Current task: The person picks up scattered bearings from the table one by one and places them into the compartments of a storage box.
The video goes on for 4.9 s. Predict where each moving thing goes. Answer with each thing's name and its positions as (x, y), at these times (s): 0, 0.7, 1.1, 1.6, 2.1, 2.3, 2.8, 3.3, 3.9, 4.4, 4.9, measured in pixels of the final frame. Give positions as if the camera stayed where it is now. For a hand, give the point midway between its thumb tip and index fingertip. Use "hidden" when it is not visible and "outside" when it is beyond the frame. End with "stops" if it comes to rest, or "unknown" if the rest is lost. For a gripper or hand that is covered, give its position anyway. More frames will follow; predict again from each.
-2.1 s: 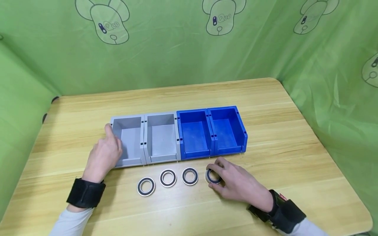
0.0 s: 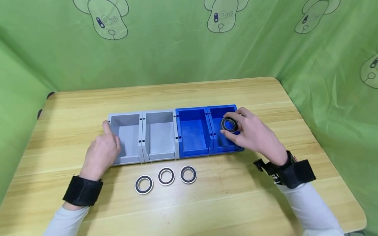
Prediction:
black and silver ring bearing: (230, 125) (223, 122) (220, 123) (219, 124) stops
black and silver ring bearing: (188, 174) (188, 174) (188, 174) (188, 174) (188, 174) (188, 174) (188, 174) (188, 174) (187, 175) (188, 175) (191, 167)
right hand: (224, 126) (220, 123) (217, 122) (217, 124) (218, 124) (218, 123) (234, 114) (213, 128) (182, 178) (183, 178) (185, 168)

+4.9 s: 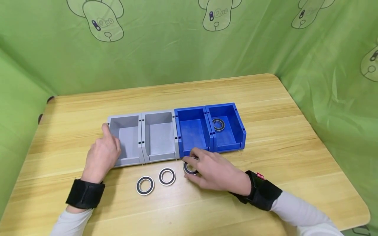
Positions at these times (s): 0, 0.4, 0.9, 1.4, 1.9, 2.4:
black and silver ring bearing: (191, 167) (193, 151) (192, 134) (189, 129) (189, 130) (189, 132)
right hand: (186, 168) (188, 153) (187, 135) (186, 129) (186, 132) (186, 133)

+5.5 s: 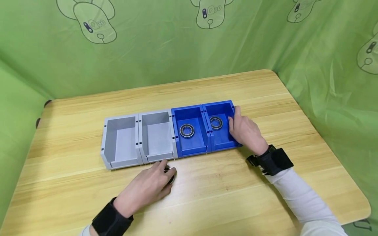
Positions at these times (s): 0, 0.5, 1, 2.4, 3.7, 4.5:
black and silver ring bearing: (168, 175) (165, 168) (156, 145) (161, 133) stops
left hand: (174, 178) (172, 171) (163, 147) (166, 134) (163, 136) (149, 175)

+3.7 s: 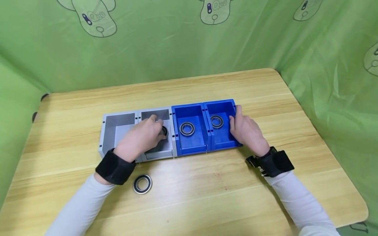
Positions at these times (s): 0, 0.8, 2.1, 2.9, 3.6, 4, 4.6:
black and silver ring bearing: (142, 184) (142, 184) (143, 184) (142, 183) (132, 171) (123, 158) (119, 139)
left hand: (163, 134) (148, 173) (150, 185) (148, 186) (141, 171) (132, 158) (125, 140)

